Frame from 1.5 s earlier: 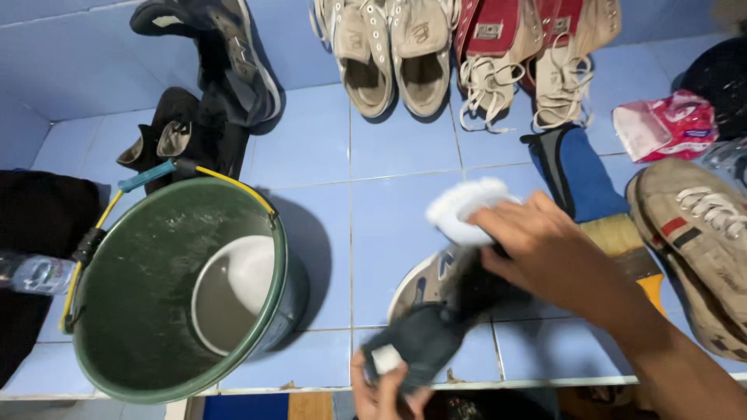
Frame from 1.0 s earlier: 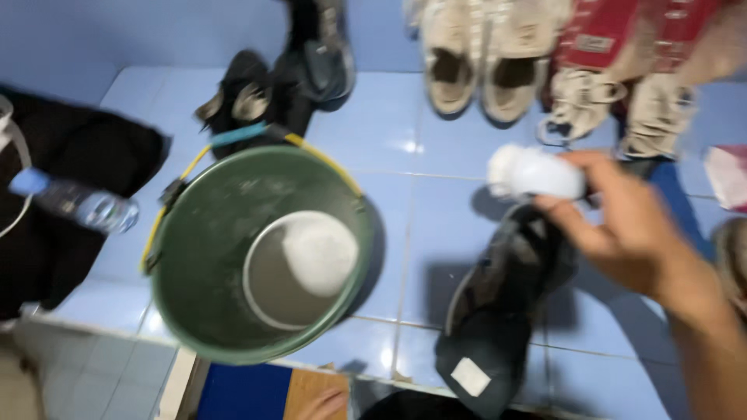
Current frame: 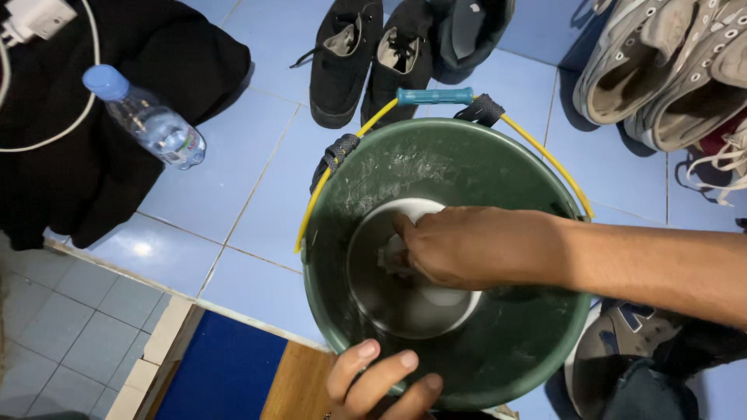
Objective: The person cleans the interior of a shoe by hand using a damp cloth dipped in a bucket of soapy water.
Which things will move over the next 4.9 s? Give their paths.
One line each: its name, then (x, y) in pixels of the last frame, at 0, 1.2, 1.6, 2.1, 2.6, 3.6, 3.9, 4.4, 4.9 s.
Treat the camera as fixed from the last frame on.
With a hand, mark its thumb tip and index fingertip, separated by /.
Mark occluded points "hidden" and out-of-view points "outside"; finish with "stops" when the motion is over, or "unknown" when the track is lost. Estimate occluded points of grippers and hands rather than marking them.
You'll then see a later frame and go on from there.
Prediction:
white scrub brush: (397, 254) (431, 219) (440, 275) (432, 237) (445, 286) (439, 278) (438, 246) (440, 296) outside
left hand: (427, 417)/(437, 385) (424, 411)/(434, 389) (431, 418)/(431, 388) (416, 390)/(434, 394) (419, 386)/(431, 397) (418, 401)/(429, 402) (414, 394)/(426, 394) (425, 418)/(415, 395) unknown
right hand: (406, 271)/(407, 245) (428, 274)/(431, 247) (430, 275)/(436, 252) (441, 286)/(444, 250) (446, 292)/(448, 263) (452, 325)/(470, 299) (451, 303)/(456, 274) (451, 332)/(460, 304) outside

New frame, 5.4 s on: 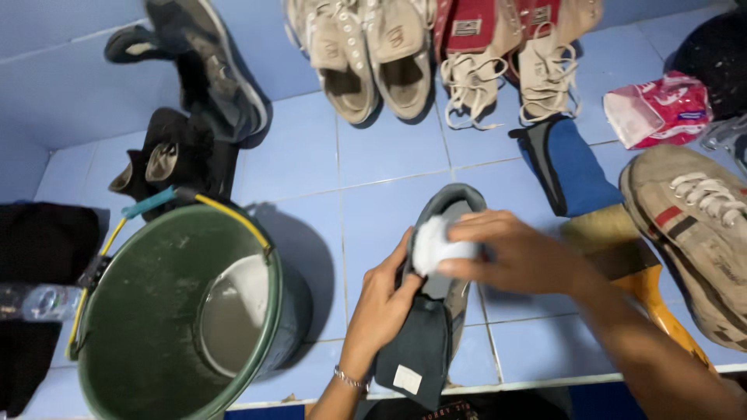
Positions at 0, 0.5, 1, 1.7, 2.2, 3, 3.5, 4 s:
white scrub brush: (441, 247) (416, 242) (416, 230) (421, 216) (409, 254) (424, 211) (442, 198) (429, 201)
gray sneaker with dark tongue pulled out: (432, 297) (434, 302) (441, 302) (441, 299) stops
left hand: (418, 280)/(416, 233) (405, 282)/(415, 288) (413, 288)/(411, 249) (424, 290)/(406, 233) (429, 294)/(416, 251) (427, 298)/(422, 284) (428, 296)/(421, 255) (427, 301)/(410, 251)
right hand: (445, 269)/(464, 264) (414, 256)/(433, 264) (419, 248)/(432, 247) (427, 239)/(451, 250) (432, 256)/(417, 266) (433, 248)/(432, 256) (444, 239)/(441, 243) (434, 225)/(452, 239)

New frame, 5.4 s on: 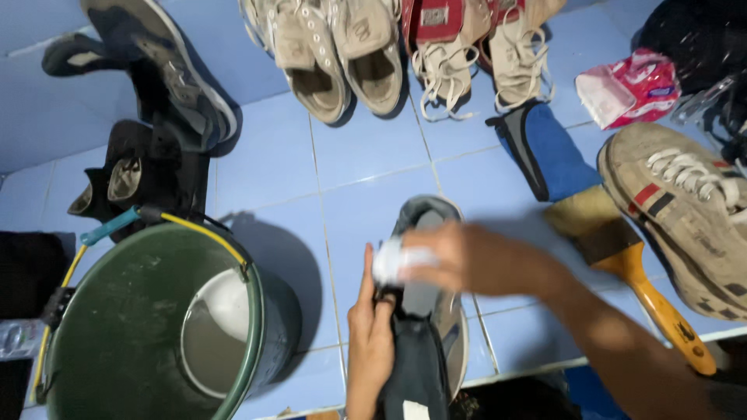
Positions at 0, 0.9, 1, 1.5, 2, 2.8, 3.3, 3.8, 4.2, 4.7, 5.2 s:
white scrub brush: (399, 262) (411, 224) (397, 250) (391, 248) (395, 227) (406, 220) (415, 199) (396, 253) (380, 269) (406, 262) (409, 263)
left hand: (386, 306)/(368, 254) (417, 314)/(398, 267) (416, 312)/(408, 277) (412, 315)/(389, 266) (413, 312)/(384, 259) (409, 314)/(380, 258) (409, 313)/(381, 258) (412, 316)/(386, 267) (406, 304)/(395, 270) (400, 309)/(395, 261) (376, 289)/(391, 257)
right hand: (405, 284)/(411, 277) (405, 253)/(432, 240) (395, 274)/(418, 254) (390, 268)/(400, 244) (392, 238)/(413, 237) (396, 251)/(416, 239) (397, 245)/(434, 245) (387, 270)/(431, 271) (390, 280)/(398, 284) (409, 274)/(427, 283) (408, 290)/(418, 282)

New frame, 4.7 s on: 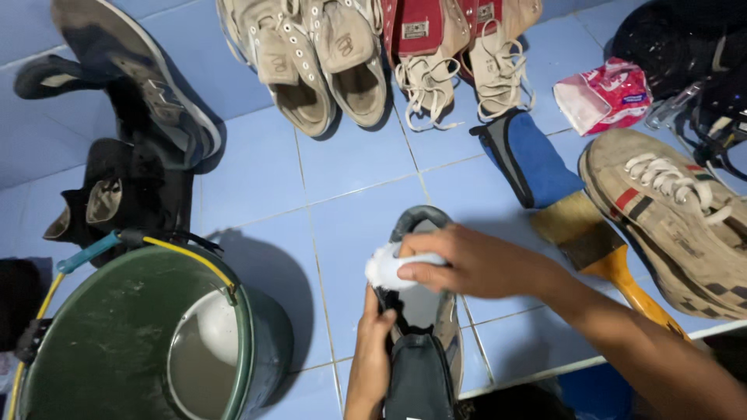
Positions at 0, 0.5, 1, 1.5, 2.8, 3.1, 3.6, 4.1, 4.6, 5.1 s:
white scrub brush: (398, 266) (401, 267) (400, 271) (397, 299) (409, 285) (418, 264) (419, 262) (421, 246) (419, 241) (411, 268)
gray sneaker with dark tongue pulled out: (421, 323) (423, 321) (429, 322) (429, 330) (415, 327) (412, 319) (410, 315) (409, 310) (409, 306) (403, 311)
left hand: (394, 313)/(386, 264) (369, 294)/(382, 260) (410, 324)/(373, 257) (409, 315)/(376, 261) (388, 268)/(375, 218) (397, 262)/(390, 208) (396, 258)/(398, 211) (398, 261)/(400, 217) (393, 260)/(394, 217) (390, 258)/(395, 214)
right hand: (402, 278)/(420, 286) (401, 294)/(411, 286) (402, 288)/(415, 281) (403, 303)/(384, 289) (433, 310)/(439, 311) (436, 281)/(431, 280) (436, 285)/(430, 281) (421, 285)/(429, 279) (416, 291)/(414, 279) (419, 298)/(414, 285)

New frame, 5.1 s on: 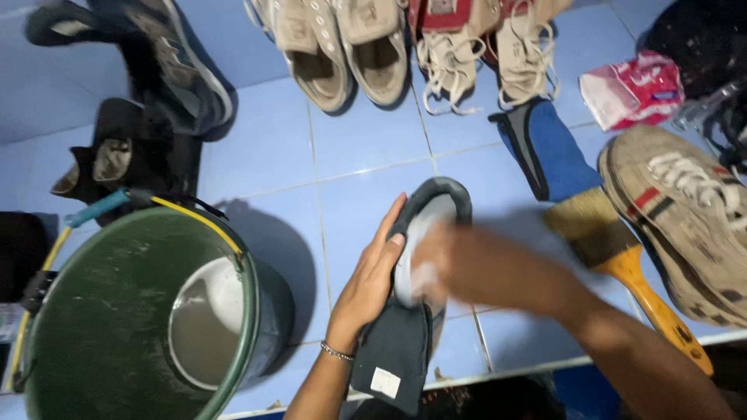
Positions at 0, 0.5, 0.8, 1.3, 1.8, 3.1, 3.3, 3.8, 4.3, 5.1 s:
white scrub brush: (418, 257) (412, 275) (414, 252) (412, 230) (464, 172) (423, 232) (418, 237) (417, 231) (420, 234) (412, 222)
gray sneaker with dark tongue pulled out: (409, 297) (402, 308) (398, 301) (407, 295) (413, 290) (404, 284) stops
left hand: (399, 244)/(406, 200) (396, 243)/(404, 203) (386, 238)/(407, 206) (375, 230)/(406, 202) (379, 243)/(385, 205) (394, 287)/(392, 234) (388, 283)/(394, 229) (493, 403)/(497, 354) (423, 368)/(423, 347) (396, 291)/(390, 235)
right hand: (424, 286)/(419, 273) (421, 300)/(418, 287) (427, 288)/(421, 274) (423, 265)/(426, 256) (504, 176)/(489, 196) (431, 263)/(436, 245) (419, 269)/(428, 255) (418, 265)/(426, 251) (422, 267)/(429, 254) (410, 248)/(425, 239)

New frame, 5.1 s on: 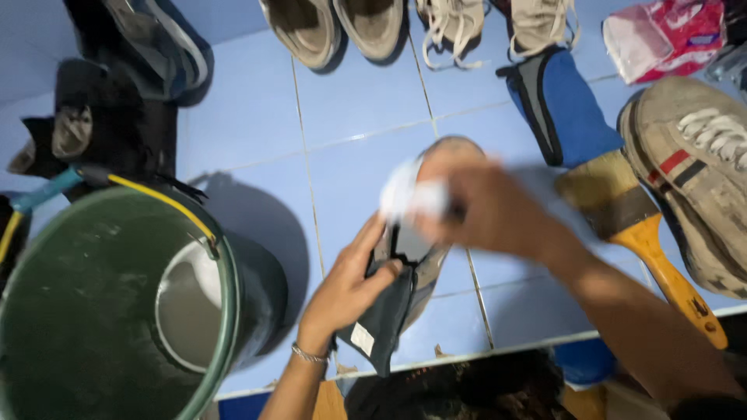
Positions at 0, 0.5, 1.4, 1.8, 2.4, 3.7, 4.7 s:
white scrub brush: (413, 196) (429, 153) (406, 225) (413, 236) (436, 175) (441, 173) (403, 195)
gray sneaker with dark tongue pulled out: (404, 257) (405, 256) (410, 261) (410, 264) (409, 251) (420, 295) (421, 274)
left hand: (396, 270)/(389, 209) (395, 267)/(390, 206) (395, 273)/(382, 204) (399, 277)/(385, 207) (395, 274)/(383, 204) (407, 305)/(367, 246) (427, 296)/(387, 278)
right hand: (412, 226)/(428, 214) (427, 183)/(432, 177) (402, 265)/(422, 250) (405, 240)/(412, 228) (454, 174)/(452, 172) (477, 163)/(468, 183) (382, 226)/(375, 206)

